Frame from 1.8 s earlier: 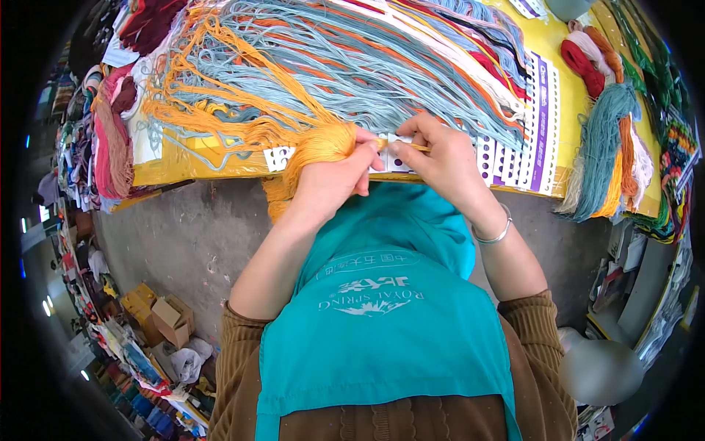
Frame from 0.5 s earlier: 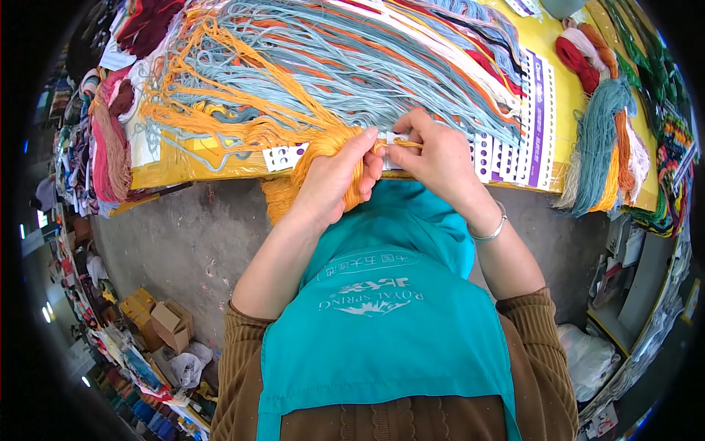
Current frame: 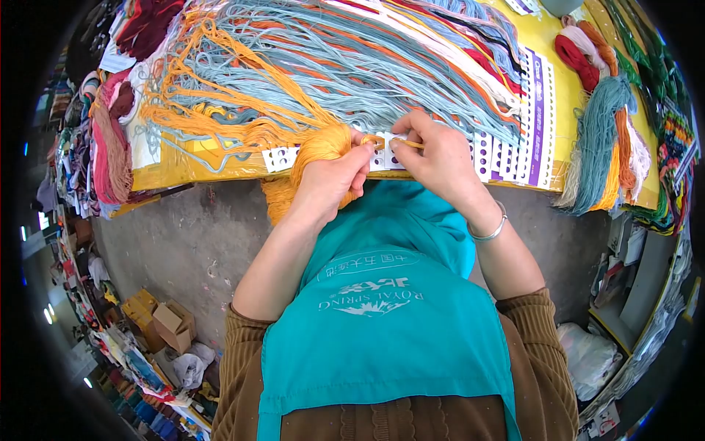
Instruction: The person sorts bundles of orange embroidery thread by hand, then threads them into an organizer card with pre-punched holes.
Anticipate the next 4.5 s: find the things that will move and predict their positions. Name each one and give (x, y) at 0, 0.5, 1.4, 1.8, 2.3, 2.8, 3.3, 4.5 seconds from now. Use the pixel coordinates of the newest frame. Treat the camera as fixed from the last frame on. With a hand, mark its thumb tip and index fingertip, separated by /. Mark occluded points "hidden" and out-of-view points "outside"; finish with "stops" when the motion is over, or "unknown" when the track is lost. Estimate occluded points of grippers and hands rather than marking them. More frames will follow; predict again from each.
large orange thread bundle: (322, 149) (330, 148) (180, 156) (223, 208) (287, 211) (287, 201) (289, 200) (278, 197)
thin orange thread strands: (408, 143) (397, 140) (356, 136) (356, 136) hidden hidden hidden hidden
thin orange thread strands: hidden hidden hidden hidden (317, 180) (326, 175) (328, 174) (341, 187)
left hand: (371, 144)/(368, 145) (384, 147)/(395, 151) (125, 108)/(131, 106) (181, 173)/(231, 132) (284, 186)/(327, 152) (308, 188)/(341, 150) (304, 180)/(341, 151) (317, 188)/(349, 174)
right hand: (396, 145)/(402, 132) (389, 139)/(401, 132) (408, 141)/(405, 125) (402, 142)/(399, 129) (331, 185)/(328, 187) (325, 190)/(327, 188) (339, 185)/(339, 179) (349, 205)/(350, 206)

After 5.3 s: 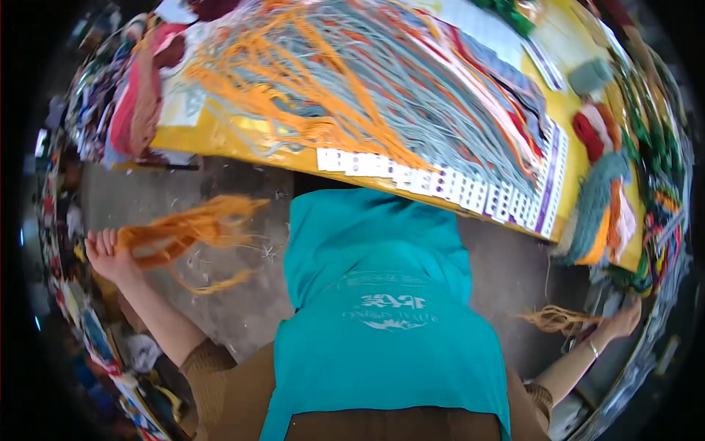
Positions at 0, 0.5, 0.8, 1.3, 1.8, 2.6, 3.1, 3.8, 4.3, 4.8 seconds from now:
large orange thread bundle: (171, 234) (364, 218) (387, 198) (406, 172) (411, 167) (390, 157) (412, 163) (260, 163) (231, 167) (346, 197)
thin orange thread strands: (564, 320) (422, 221) (431, 216) (449, 174) (448, 182) (445, 186) (440, 175) (405, 156) (405, 157) hidden
left hand: (89, 237)/(93, 238) (416, 230)/(424, 212) (438, 202)/(436, 212) (450, 182)/(448, 180) (451, 176)/(445, 181) (430, 164)/(430, 167) (455, 173)/(452, 182) (230, 92)/(223, 110) (216, 128)/(253, 110) (345, 156)/(394, 146)
right hand: (637, 301)/(638, 298) (442, 237)/(444, 203) (450, 220)/(449, 206) (471, 173)/(469, 172) (466, 176)/(465, 176) (450, 178)/(457, 169) (454, 167)/(457, 160) (455, 173)/(462, 158) (457, 171)/(459, 158) (373, 184)/(370, 176)

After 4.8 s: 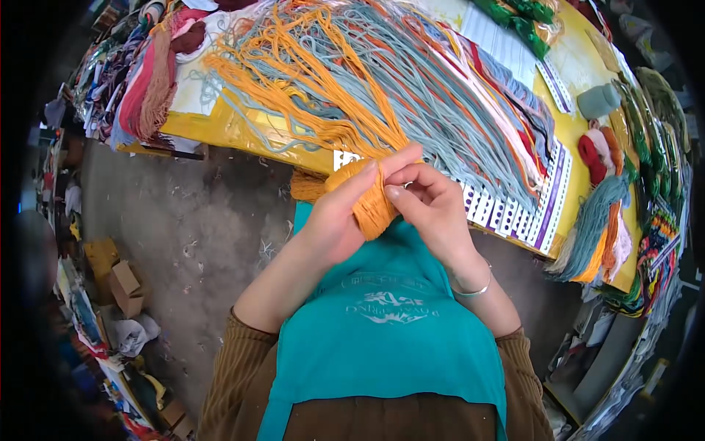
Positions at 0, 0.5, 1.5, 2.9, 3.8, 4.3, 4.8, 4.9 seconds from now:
large orange thread bundle: (366, 201) (382, 196) (383, 198) (372, 180) (376, 180) (299, 190) (194, 208) (205, 202)
thin orange thread strands: hidden hidden (411, 187) (401, 182) (407, 186) (448, 224) (524, 301) (522, 297)
left hand: (370, 161)/(414, 155) (400, 176)/(430, 167) (398, 172)/(428, 174) (404, 189)/(411, 167) (396, 190)/(410, 175) (224, 137)/(217, 156) (111, 184)/(114, 186) (147, 182)/(161, 153)
right hand: (392, 190)/(389, 183) (418, 189)/(416, 190) (404, 198)/(405, 197) (417, 192)/(420, 191) (413, 198)/(412, 194) (537, 228)/(535, 244) (605, 297)/(607, 290) (585, 275)/(587, 266)

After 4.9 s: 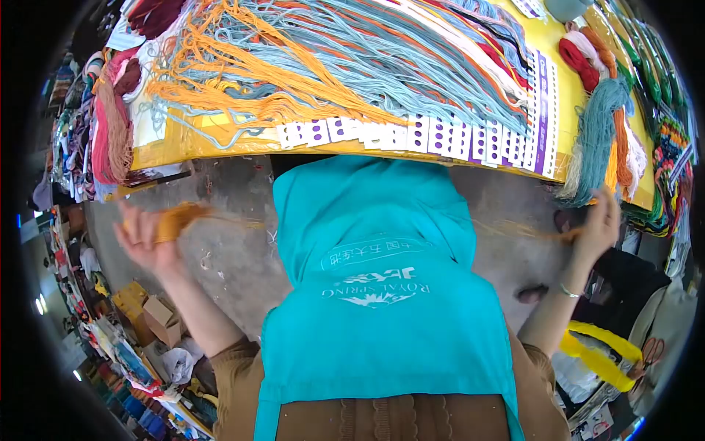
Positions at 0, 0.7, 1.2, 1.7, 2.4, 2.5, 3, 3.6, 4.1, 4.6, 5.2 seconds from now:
large orange thread bundle: (171, 223) (365, 149) (386, 130) (387, 121) (366, 114) (371, 115) (400, 121) (217, 126) (260, 174) (292, 184) (345, 130)
thin orange thread strands: (534, 233) (438, 164) (453, 128) (453, 130) (449, 135) (447, 135) (437, 131) (392, 116) (392, 116) (392, 116) (412, 122)
left hand: (116, 227)/(119, 197) (422, 147)/(424, 160) (440, 137)/(436, 132) (435, 124)/(435, 121) (411, 117)/(414, 121) (421, 121)/(424, 127) (444, 128)/(441, 127) (159, 64)/(171, 57) (224, 134)/(271, 100) (272, 150)/(306, 112) (415, 127)/(417, 134)
right hand: (602, 198)/(602, 187) (432, 166)/(431, 152) (453, 123)/(452, 123) (452, 128)/(452, 124) (441, 129)/(445, 120) (439, 129)/(446, 120) (443, 123)/(444, 112) (452, 128)/(446, 114) (432, 128)/(429, 119) (350, 175)/(349, 162) (438, 128)/(440, 126)

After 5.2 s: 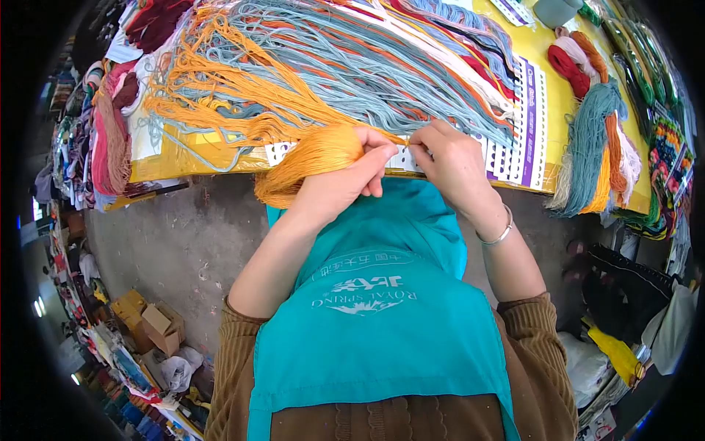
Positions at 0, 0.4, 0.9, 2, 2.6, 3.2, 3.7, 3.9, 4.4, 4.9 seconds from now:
large orange thread bundle: (324, 152) (356, 142) (359, 143) (299, 142) (302, 189) (280, 176) stops
thin orange thread strands: (394, 139) (407, 140) (406, 143) (379, 141) hidden hidden hidden hidden hidden hidden
left hand: (392, 148)/(394, 153) (411, 144)/(407, 144) (414, 147)/(412, 146) (346, 127)/(341, 130) (275, 143)/(332, 122) (315, 171)/(321, 142) (316, 170)/(316, 141) (316, 169)/(315, 140) (315, 167)/(320, 141) (317, 170)/(321, 140)
right hand: (419, 146)/(421, 143) (422, 145)/(424, 140) (421, 148)/(425, 143) (418, 153)/(422, 135) (379, 164)/(378, 151) (338, 174)/(334, 175) (338, 168)/(334, 174) (339, 167)/(336, 173) stops

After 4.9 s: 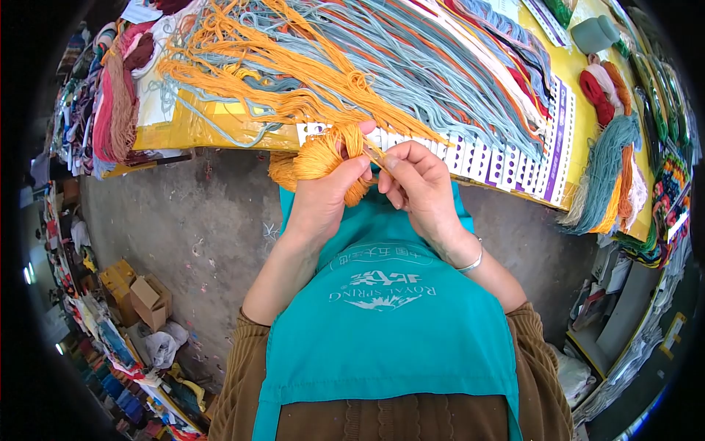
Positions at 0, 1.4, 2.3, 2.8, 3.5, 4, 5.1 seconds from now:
large orange thread bundle: (325, 157) (171, 213) (422, 169) (426, 150) (429, 138) (411, 133) (292, 149)
thin orange thread strands: (374, 152) (566, 242) (488, 190) (502, 154) (497, 158) (489, 157) (427, 133)
left hand: (364, 159)/(369, 128) (91, 236)/(92, 232) (473, 175)/(466, 187) (477, 161)/(471, 153) (472, 150)/(467, 146) (454, 142)/(453, 147) (236, 79)/(230, 100)
right hand: (391, 157)/(386, 162) (641, 266)/(640, 263) (480, 194)/(480, 180) (495, 152)/(492, 150) (483, 156)/(484, 152) (474, 155)/(479, 148) (484, 156)/(482, 142)

